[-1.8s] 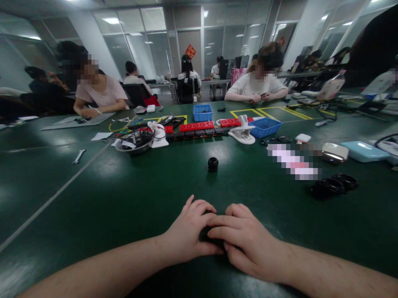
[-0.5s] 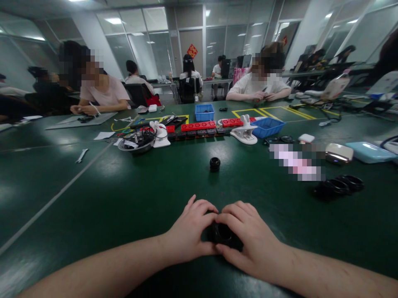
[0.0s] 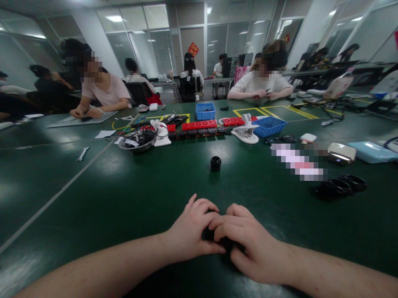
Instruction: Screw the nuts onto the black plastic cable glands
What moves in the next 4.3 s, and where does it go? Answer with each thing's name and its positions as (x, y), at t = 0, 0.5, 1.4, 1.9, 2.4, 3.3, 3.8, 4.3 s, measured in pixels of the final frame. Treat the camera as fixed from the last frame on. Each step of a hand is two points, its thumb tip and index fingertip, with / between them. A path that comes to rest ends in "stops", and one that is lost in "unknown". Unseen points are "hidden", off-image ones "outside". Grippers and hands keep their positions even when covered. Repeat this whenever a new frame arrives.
black plastic cable gland: (218, 236) (220, 231) (214, 235) (215, 230) (224, 230) (215, 234) (215, 227) (223, 229)
right hand: (237, 248)/(219, 249) (241, 246)/(226, 241) (234, 246)/(212, 244) (229, 248)/(223, 259) (229, 248)/(221, 216) (231, 244)/(217, 248) (233, 246)/(208, 243) (222, 245)/(218, 211)

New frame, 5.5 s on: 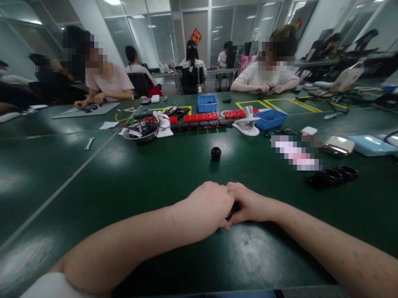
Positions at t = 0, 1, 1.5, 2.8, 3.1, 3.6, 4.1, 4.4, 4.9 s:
black plastic cable gland: (231, 210) (222, 214) (228, 210) (231, 214) (236, 208) (235, 209) (228, 215) (228, 214) (229, 211)
left hand: (229, 227)/(228, 212) (217, 225)/(239, 213) (230, 227)/(220, 204) (231, 224)/(233, 219) (232, 218)/(226, 213) (237, 215)/(222, 204) (221, 217)/(236, 225) (224, 221)/(234, 213) (233, 228)/(219, 207)

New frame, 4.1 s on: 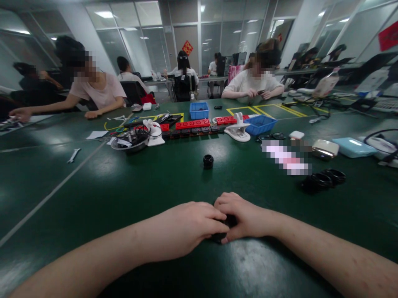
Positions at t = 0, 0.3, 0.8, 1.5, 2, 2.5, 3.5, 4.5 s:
black plastic cable gland: (221, 229) (222, 229) (223, 224) (218, 227) (213, 207) (212, 200) stops
left hand: (214, 234)/(230, 242) (217, 238)/(227, 227) (227, 244)/(212, 221) (212, 233)/(231, 225) (211, 216)/(220, 204) (221, 211)/(209, 198) (208, 207)/(223, 198) (225, 210)/(205, 197)
right hand: (221, 243)/(216, 225) (221, 243)/(216, 225) (223, 241)/(215, 224) (221, 243)/(214, 222) (212, 223)/(210, 204) (212, 217)/(211, 200) stops

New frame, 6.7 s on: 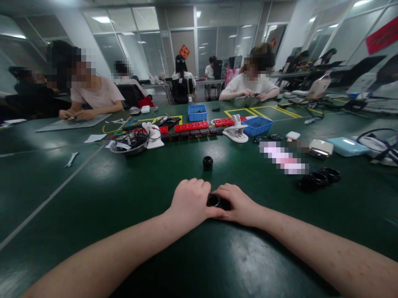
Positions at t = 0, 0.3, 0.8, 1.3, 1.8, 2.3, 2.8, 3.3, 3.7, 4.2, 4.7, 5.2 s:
black plastic cable gland: (214, 201) (213, 203) (218, 221) (219, 219) (217, 216) (215, 214) (218, 222) (218, 217) (220, 217) (216, 216) stops
left hand: (230, 214)/(206, 197) (227, 217)/(220, 197) (213, 224)/(231, 222) (220, 233)/(221, 215) (230, 232)/(210, 212) (227, 231)/(215, 203) (214, 226)/(229, 231) (225, 233)/(219, 212) (237, 226)/(213, 211) (232, 233)/(227, 204) (215, 227)/(227, 218) (220, 231)/(218, 212)
right hand: (213, 217)/(213, 202) (213, 219)/(212, 202) (219, 236)/(216, 221) (218, 237)/(213, 219) (217, 234)/(212, 217) (217, 236)/(209, 213) (217, 237)/(216, 218) (217, 235)/(213, 217) (216, 234)/(216, 218) (217, 235)/(210, 213) stops

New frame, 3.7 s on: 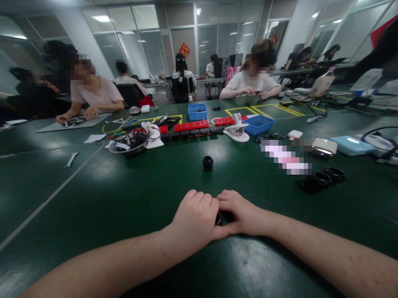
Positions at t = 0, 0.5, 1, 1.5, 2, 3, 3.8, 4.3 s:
left hand: (238, 229)/(213, 213) (233, 236)/(227, 206) (215, 230)/(228, 221) (220, 234)/(218, 213) (225, 232)/(209, 213) (209, 225)/(227, 223) (218, 232)/(216, 212) (225, 236)/(207, 213)

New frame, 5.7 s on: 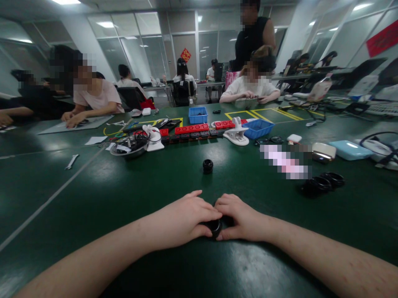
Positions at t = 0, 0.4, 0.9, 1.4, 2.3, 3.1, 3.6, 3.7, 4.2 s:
black plastic cable gland: (215, 227) (214, 226) (212, 224) (210, 226) (209, 221) (205, 211) stops
black plastic ring nut: hidden hidden (225, 222) (226, 227) (221, 212) (227, 193) (226, 206) (225, 206) (219, 208)
left hand: (212, 234)/(226, 227) (211, 239)/(220, 226) (214, 254)/(212, 199) (208, 254)/(206, 194) (212, 238)/(213, 215) (207, 223)/(205, 207) (208, 224)/(205, 207) (208, 223)/(205, 207) (210, 231)/(203, 193)
right hand: (216, 244)/(212, 222) (217, 243)/(211, 221) (217, 244)/(207, 213) (217, 245)/(210, 204) (224, 222)/(212, 201) (228, 203)/(230, 202) (226, 215)/(218, 196) (221, 215)/(216, 194) (205, 214)/(198, 192)

